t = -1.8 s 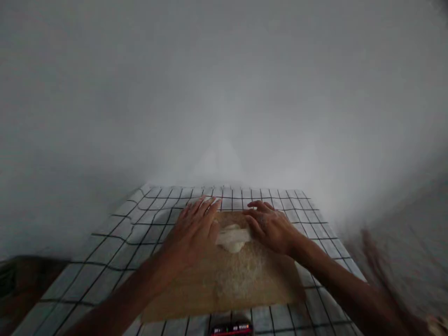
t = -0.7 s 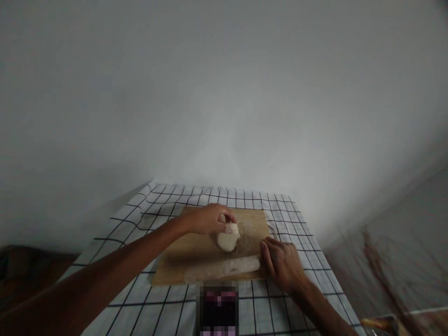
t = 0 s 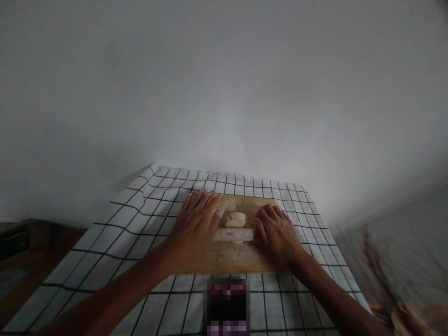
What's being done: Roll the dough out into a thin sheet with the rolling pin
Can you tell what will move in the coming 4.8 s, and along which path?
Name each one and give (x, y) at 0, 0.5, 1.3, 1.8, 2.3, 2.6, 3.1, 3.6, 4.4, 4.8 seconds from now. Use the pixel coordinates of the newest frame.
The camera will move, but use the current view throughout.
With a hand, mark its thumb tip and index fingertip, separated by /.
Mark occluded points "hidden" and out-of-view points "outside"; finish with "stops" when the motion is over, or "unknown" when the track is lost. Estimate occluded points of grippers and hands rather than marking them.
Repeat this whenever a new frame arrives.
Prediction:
wooden rolling pin: (233, 234) (234, 242) (236, 237) (236, 219) (237, 231) (237, 228) (238, 224) (234, 234) (238, 228) (237, 241)
left hand: (219, 213)/(223, 199) (217, 226)/(224, 209) (222, 229)/(230, 208) (216, 211)/(220, 197) (221, 229)/(227, 208) (221, 225)/(223, 206) (224, 214)/(227, 197) (220, 232)/(228, 210) (227, 219)/(231, 201) (218, 246)/(229, 222)
right hand: (257, 220)/(256, 223) (259, 234)/(260, 246) (260, 235)/(258, 235) (254, 202)/(260, 213) (259, 229)/(255, 225) (255, 217)/(262, 227) (259, 212)/(253, 204) (256, 239)/(252, 222) (262, 221)/(256, 210) (246, 250)/(255, 239)

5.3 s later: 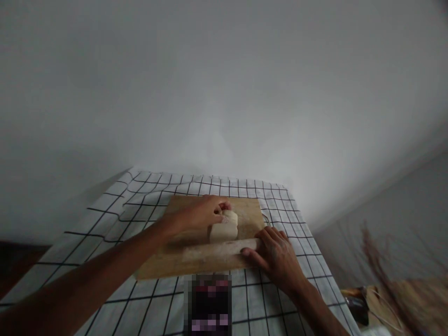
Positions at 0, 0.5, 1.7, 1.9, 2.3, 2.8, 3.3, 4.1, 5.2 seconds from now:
wooden rolling pin: (225, 248) (218, 225) (221, 235) (220, 240) (220, 232) (218, 244) (219, 219) (221, 236) (219, 239)
left hand: (227, 217)/(230, 213) (209, 203)/(217, 200) (204, 235)/(212, 212) (202, 242)/(212, 219) (203, 219)/(209, 202) (201, 235)/(209, 213) (199, 214)/(201, 199) (204, 239)/(210, 214) (202, 250)/(210, 222)
right hand: (245, 250)/(256, 245) (233, 222)/(249, 220) (244, 237)/(243, 219) (244, 247)/(243, 232) (246, 221)/(244, 224) (243, 250)/(241, 231) (242, 200)/(241, 201) (242, 243)/(243, 233) (242, 249)/(238, 234)

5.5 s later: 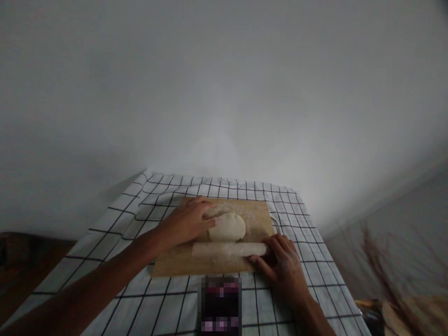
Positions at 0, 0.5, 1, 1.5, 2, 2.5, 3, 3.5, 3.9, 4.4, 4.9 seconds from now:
wooden rolling pin: (231, 249) (233, 256) (232, 230) (233, 222) (228, 243) (233, 250) (235, 248) (231, 221) (233, 227) (230, 244) (235, 221)
left hand: (217, 217)/(218, 207) (229, 216)/(231, 215) (217, 211)/(224, 200) (216, 204)/(220, 194) (213, 233)/(221, 211) (227, 217)/(234, 208) (233, 216)/(239, 209) (219, 208)/(221, 194) (221, 215)/(226, 200) (217, 236)/(225, 215) (222, 218)/(224, 204)
right hand: (253, 254)/(261, 246) (254, 261)/(263, 250) (250, 237)/(263, 237) (252, 208)/(250, 207) (252, 246)/(249, 232) (255, 256)/(265, 249) (256, 251)/(268, 243) (246, 210)/(250, 213) (256, 222)/(252, 211) (249, 258)/(249, 241) (257, 210)/(258, 217)

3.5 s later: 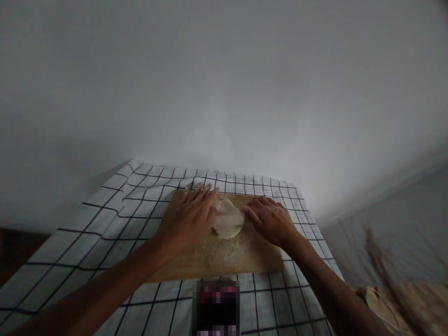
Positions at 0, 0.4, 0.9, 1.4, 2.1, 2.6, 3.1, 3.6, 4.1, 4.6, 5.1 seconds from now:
wooden rolling pin: (228, 219) (230, 226) (228, 246) (232, 220) (232, 228) (230, 232) (231, 213) (230, 234) (253, 239) (275, 223) (245, 231)
piece of pale dough: (227, 219) (227, 219) (227, 219) (227, 219) (227, 219) (227, 219) (227, 219) (227, 219) (227, 230) (218, 223) (224, 225)
left hand: (215, 206)/(218, 191) (217, 213)/(223, 197) (213, 238)/(222, 214) (218, 217)/(221, 201) (219, 222)/(223, 202) (218, 230)/(224, 210) (215, 198)/(219, 185) (216, 234)/(224, 209) (231, 220)/(249, 216) (230, 213)/(231, 206) (214, 187)/(221, 186)
right hand: (245, 208)/(249, 211) (256, 221)/(251, 209) (248, 261)/(248, 242) (257, 208)/(258, 215) (258, 222)/(252, 210) (256, 230)/(251, 217) (250, 195)/(245, 191) (252, 238)/(248, 223) (275, 251)/(279, 245) (291, 240)/(291, 242) (262, 238)/(275, 242)

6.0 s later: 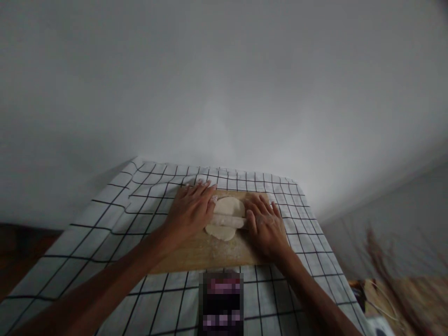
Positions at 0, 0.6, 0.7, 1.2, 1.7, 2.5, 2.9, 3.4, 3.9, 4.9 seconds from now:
wooden rolling pin: (226, 220) (226, 222) (228, 217) (232, 219) (232, 237) (236, 221) (224, 229) (224, 223) (233, 219) (225, 247)
left hand: (213, 201)/(217, 188) (211, 215)/(215, 200) (212, 210)/(214, 195) (217, 212)/(220, 196) (216, 246)/(224, 218) (226, 194)/(233, 184) (208, 216)/(220, 199) (213, 207)/(219, 192) (222, 191)/(228, 179) (224, 210)/(235, 201)
right hand: (250, 213)/(245, 202) (251, 210)/(251, 209) (254, 201)/(252, 194) (254, 204)/(248, 195) (248, 245)/(252, 228) (257, 219)/(252, 212) (243, 241)/(242, 222) (247, 228)/(245, 215) (254, 217)/(248, 207) (258, 262)/(258, 252)

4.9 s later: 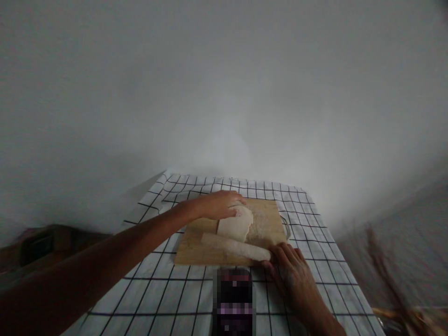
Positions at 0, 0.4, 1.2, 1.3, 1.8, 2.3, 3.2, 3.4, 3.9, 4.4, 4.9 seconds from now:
wooden rolling pin: (237, 247) (279, 237) (239, 225) (241, 223) (232, 231) (232, 234) (232, 232) (231, 236) (243, 212) (232, 230) (241, 215)
left hand: (236, 214)/(245, 207) (240, 217)/(243, 208) (239, 202)/(243, 194) (241, 198)/(244, 190) (224, 210)/(231, 198) (221, 222)/(227, 208) (220, 224)/(228, 207) (216, 231)/(225, 213) (230, 194)/(233, 186) (219, 222)/(226, 207) (229, 200)/(231, 191)
right hand: (266, 262)/(266, 254) (300, 261)/(297, 260) (256, 226)/(256, 220) (261, 222)/(257, 215) (248, 237)/(250, 221) (248, 244)/(250, 233) (252, 248)/(250, 229) (249, 249)/(248, 229) (258, 198)/(256, 198) (250, 240)/(246, 226) (255, 204)/(253, 201)

